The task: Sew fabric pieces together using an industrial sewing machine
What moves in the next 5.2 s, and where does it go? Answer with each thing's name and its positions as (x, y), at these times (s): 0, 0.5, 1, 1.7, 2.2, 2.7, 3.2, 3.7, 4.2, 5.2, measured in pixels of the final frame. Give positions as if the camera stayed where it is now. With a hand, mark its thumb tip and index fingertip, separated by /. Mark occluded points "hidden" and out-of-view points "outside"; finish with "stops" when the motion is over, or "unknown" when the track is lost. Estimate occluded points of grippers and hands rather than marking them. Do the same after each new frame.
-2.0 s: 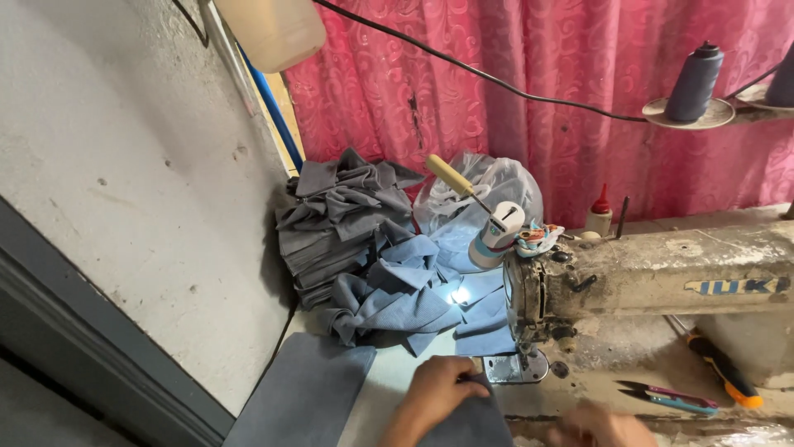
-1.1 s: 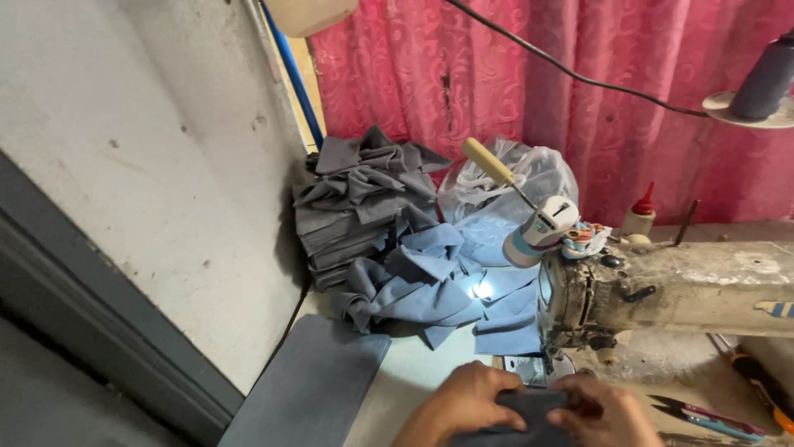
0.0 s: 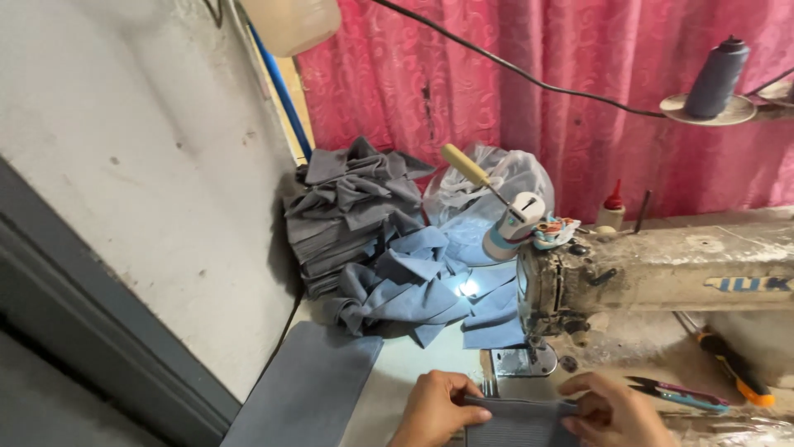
blue-grey fabric piece: (521, 422) (535, 390) (535, 388) (537, 379) (539, 372) (539, 378) (536, 369) (519, 359) (527, 352) (507, 333)
left hand: (488, 416)/(483, 402) (544, 422)/(538, 380) (533, 406)/(540, 392) (537, 394)/(546, 380) (548, 396)/(543, 374) (542, 404)/(544, 370) (540, 401)/(535, 379) (529, 407)/(546, 405) (516, 368)/(527, 348) (499, 349)/(504, 336)
right hand: (565, 421)/(561, 396) (566, 381)/(557, 368) (555, 369)/(550, 362) (577, 370)/(591, 376) (564, 388)/(551, 357) (562, 385)/(552, 357) (559, 388)/(553, 367) (574, 415)/(574, 418) (556, 391)/(551, 376) (521, 259)/(536, 202)

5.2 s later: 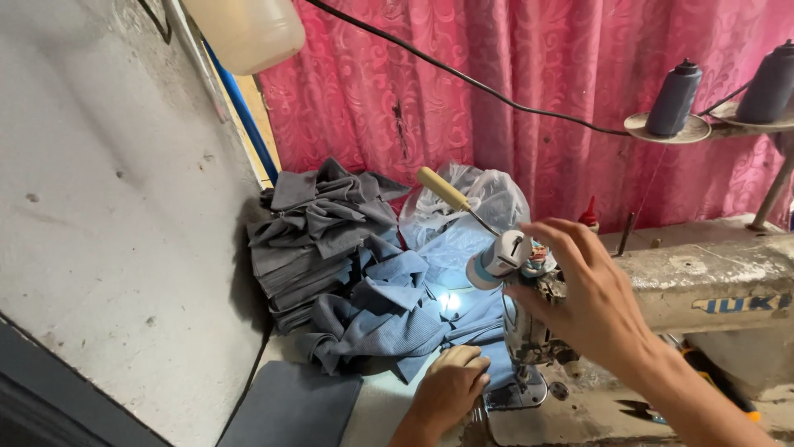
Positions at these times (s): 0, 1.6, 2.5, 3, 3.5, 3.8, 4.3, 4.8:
white flashlight lamp with blue band: (499, 260) (494, 248) (494, 248) (494, 248) (493, 245) stops
left hand: (485, 376)/(489, 362) (478, 363)/(468, 358) (288, 393)/(296, 395) (422, 330)/(408, 319) (485, 290)/(470, 256) (485, 287)/(464, 249) (486, 290)/(466, 255) (498, 275)/(473, 246)
right hand: (510, 287)/(523, 225) (524, 233)/(536, 200) unknown

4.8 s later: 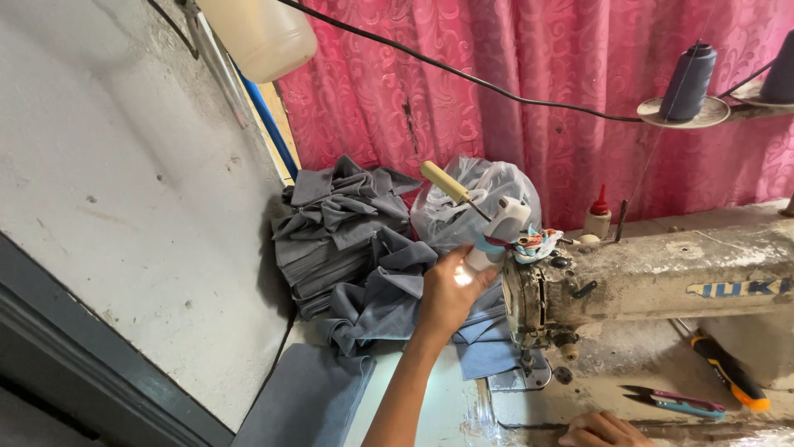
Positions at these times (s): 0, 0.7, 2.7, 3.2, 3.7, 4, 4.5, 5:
blue-grey fabric piece: (310, 399) (310, 399) (311, 392) (438, 406) (578, 420) (591, 429) (596, 439) outside
flat stack of blue-grey fabric: (308, 401) (308, 401) (308, 401) (308, 398) (364, 403) (360, 397) (356, 414) (356, 414)
left hand: (494, 271)/(473, 242) (493, 275)/(476, 237) (294, 395)/(294, 388) (335, 397)/(320, 364) (399, 431)/(402, 388) (419, 410)/(409, 400) outside outside

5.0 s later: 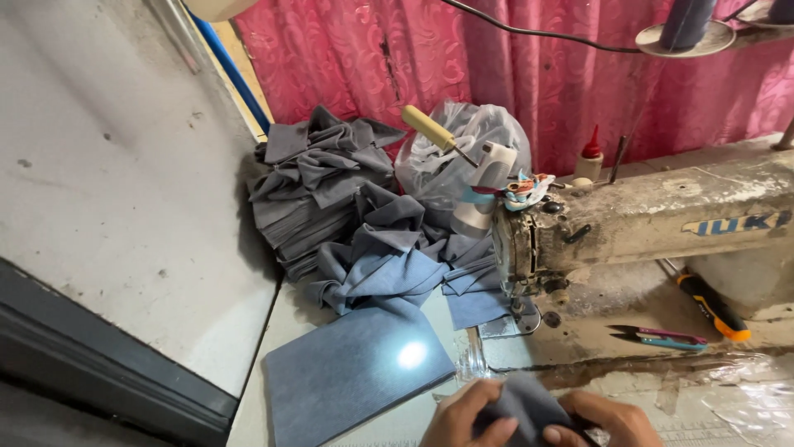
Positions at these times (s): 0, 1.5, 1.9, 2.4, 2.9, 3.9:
blue-grey fabric piece: (527, 412) (563, 371) (567, 375) (572, 379) (516, 403) (505, 376)
left hand: (513, 418)/(505, 406) (546, 367)/(528, 325) (543, 349)/(540, 318) (531, 376)/(547, 364) (479, 384)/(479, 359) (468, 347)/(460, 327)
right hand: (543, 424)/(536, 401) (614, 327)/(621, 299) (622, 317)/(622, 293) (624, 337)/(621, 308) (542, 366)/(543, 350) (539, 343)/(539, 328)

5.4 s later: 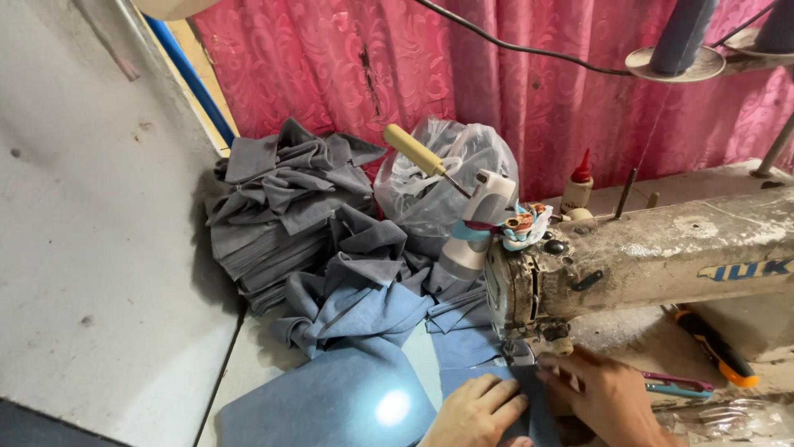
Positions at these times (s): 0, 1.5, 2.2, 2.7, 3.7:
blue-grey fabric piece: (509, 400) (507, 395) (503, 379) (482, 348) (471, 372)
left hand: (536, 438)/(525, 396) (519, 429)/(518, 415) (509, 412)/(507, 380) (490, 360)/(485, 336) (366, 428)/(367, 434)
right hand: (541, 377)/(542, 362) outside/(554, 429) (547, 437)/(535, 404) (524, 388)/(521, 343) (431, 442)/(402, 420)

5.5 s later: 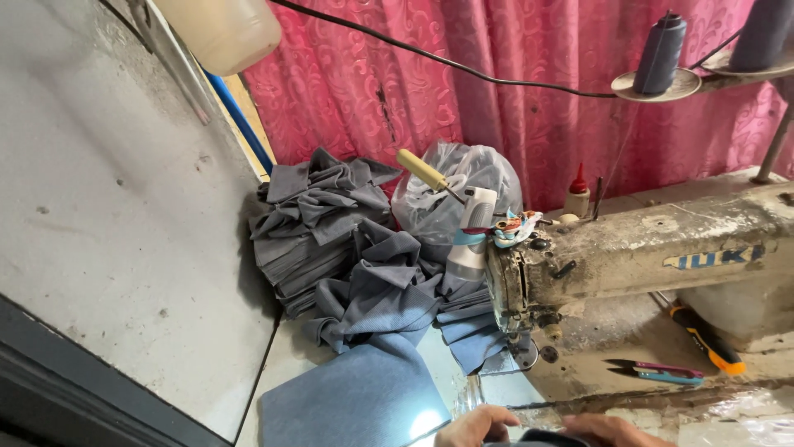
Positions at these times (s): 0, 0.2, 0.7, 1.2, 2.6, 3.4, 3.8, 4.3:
blue-grey fabric piece: (540, 440) (552, 429) (559, 408) (545, 392) (511, 409) (524, 394) stops
left hand: outside/(516, 431) (495, 427)/(503, 418) (516, 401)/(506, 387) (494, 376)/(486, 367) (461, 387)/(458, 375) (536, 406)/(523, 376) (527, 398)/(519, 367) (524, 396)/(520, 365)

